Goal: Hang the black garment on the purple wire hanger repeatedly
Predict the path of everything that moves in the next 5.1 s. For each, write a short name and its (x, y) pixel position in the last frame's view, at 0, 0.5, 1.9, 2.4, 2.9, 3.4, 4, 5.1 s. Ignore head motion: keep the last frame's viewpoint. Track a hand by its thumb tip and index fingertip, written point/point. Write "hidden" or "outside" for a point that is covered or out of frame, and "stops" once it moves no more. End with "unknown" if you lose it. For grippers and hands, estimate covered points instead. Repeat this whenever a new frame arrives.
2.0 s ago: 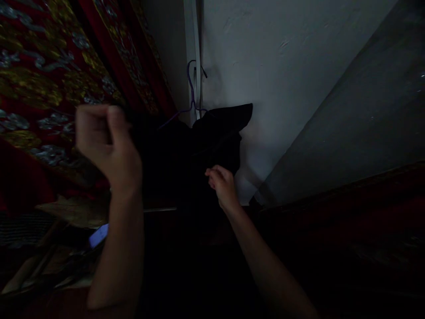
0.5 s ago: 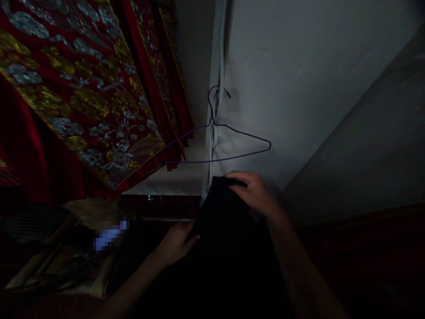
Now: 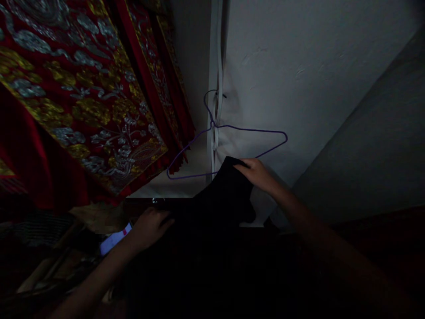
black garment: (203, 235) (205, 234) (230, 210) (220, 218) (212, 255) (217, 213) (210, 217) (204, 215)
purple wire hanger: (216, 137) (218, 136) (214, 128) (173, 145) (198, 218) (247, 138) (227, 134) (227, 134)
left hand: (174, 220)/(173, 222) (171, 160)/(174, 157) (181, 146)/(176, 146) (179, 131)/(180, 138) (227, 201)/(234, 174) (160, 171)/(183, 177) (174, 220)/(172, 216) (174, 231)/(176, 228)
right hand: (233, 165)/(234, 172) (227, 177)/(229, 185) (335, 149)/(292, 144) (314, 158)/(238, 168) (206, 209)/(212, 175) (262, 185)/(273, 153) (245, 220)/(235, 195) (225, 243)/(226, 253)

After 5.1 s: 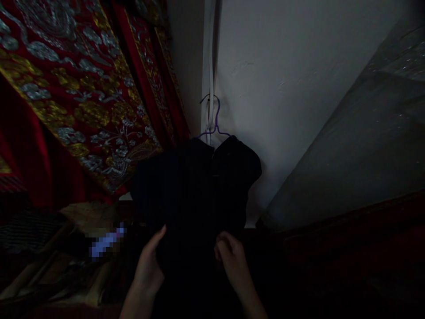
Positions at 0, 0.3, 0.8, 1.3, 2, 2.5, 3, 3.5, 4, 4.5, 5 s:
black garment: (196, 213) (199, 214) (215, 219) (213, 219) (214, 219) (200, 214) (199, 225) (209, 272) (225, 258) (185, 242) (204, 241)
left hand: (167, 228)/(169, 226) (163, 229)/(157, 223) (213, 251)/(215, 254) (215, 249)/(215, 256) (211, 171)/(216, 157) (137, 152)/(141, 155) (169, 198)/(170, 202) (213, 217)/(216, 218) (187, 249)/(188, 245) (170, 215)/(162, 221) unknown
right hand: (215, 239)/(216, 249) (211, 244)/(212, 254) (219, 238)/(217, 248) (222, 205)/(220, 209) (221, 171)/(221, 178) (215, 197)/(219, 206) (213, 218)/(212, 225) (207, 227)/(205, 214) (244, 216)/(237, 209) (216, 163)/(208, 158) (241, 179)/(234, 179)

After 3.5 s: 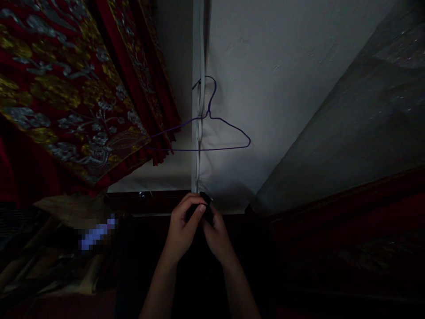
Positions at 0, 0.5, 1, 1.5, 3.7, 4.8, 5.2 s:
black garment: (199, 257) (215, 242) (177, 229) (195, 228) (213, 196) (182, 213) (190, 205)
purple wire hanger: (206, 126) (206, 126) (206, 126) (206, 126) (208, 119) (156, 159) (169, 139)
left hand: (203, 205)/(206, 206) (178, 236)/(179, 232) (161, 204)/(152, 211) unknown
right hand: (197, 214)/(196, 203) (234, 202)/(228, 196) (207, 152)/(199, 147) (232, 167)/(225, 167) (280, 142)/(257, 152) (229, 168)/(228, 159) (236, 138)/(236, 155)

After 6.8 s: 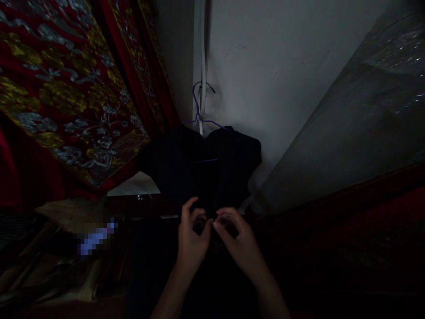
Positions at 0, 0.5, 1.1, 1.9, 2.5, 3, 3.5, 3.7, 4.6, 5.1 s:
black garment: (205, 204) (205, 196) (207, 192) (191, 193) (195, 184) (203, 184) (185, 207) (192, 215) (217, 227) (195, 214)
left hand: (209, 218)/(200, 199) (212, 216)/(216, 211) (211, 213)/(215, 215) (219, 229)/(214, 228) (203, 198)/(202, 194) (208, 159)/(209, 160) (121, 194)/(124, 199) (149, 197)/(153, 194) (192, 224)/(193, 216) (146, 183)/(150, 182)
right hand: (214, 221)/(215, 215) (215, 208)/(217, 217) (210, 198)/(211, 213) (220, 148)/(217, 160) (213, 164)/(212, 177) (215, 166)/(213, 179) (210, 212)/(210, 224) (207, 215)/(209, 229) (232, 176)/(220, 160) (228, 167)/(222, 169)

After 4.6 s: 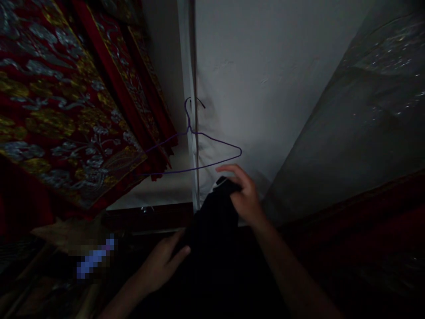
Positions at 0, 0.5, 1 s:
black garment: (212, 248) (190, 233) (194, 229)
left hand: (187, 244)/(190, 235) (140, 200)/(145, 199) (164, 156)/(161, 153)
right hand: (226, 191)/(212, 174) (224, 180)/(217, 182) (221, 188)/(210, 187)

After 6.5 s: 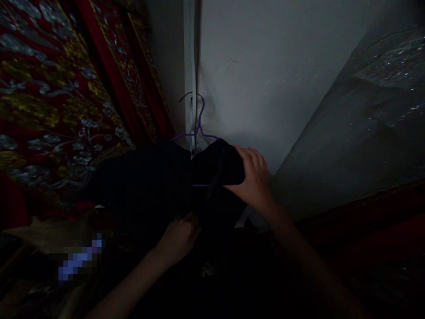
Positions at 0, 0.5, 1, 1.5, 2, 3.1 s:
black garment: (186, 208) (198, 225) (198, 221) (199, 221) (200, 223) (199, 212)
left hand: (198, 227)/(199, 231) (200, 255)/(199, 250) (199, 247)/(196, 240) (199, 250)/(195, 240) (199, 252)/(195, 242) (203, 226)/(204, 227)
right hand: (223, 180)/(236, 146) (205, 240)/(203, 238) (198, 244)/(203, 245) (203, 248)/(206, 258) (203, 250)/(203, 263) (207, 180)/(202, 189)

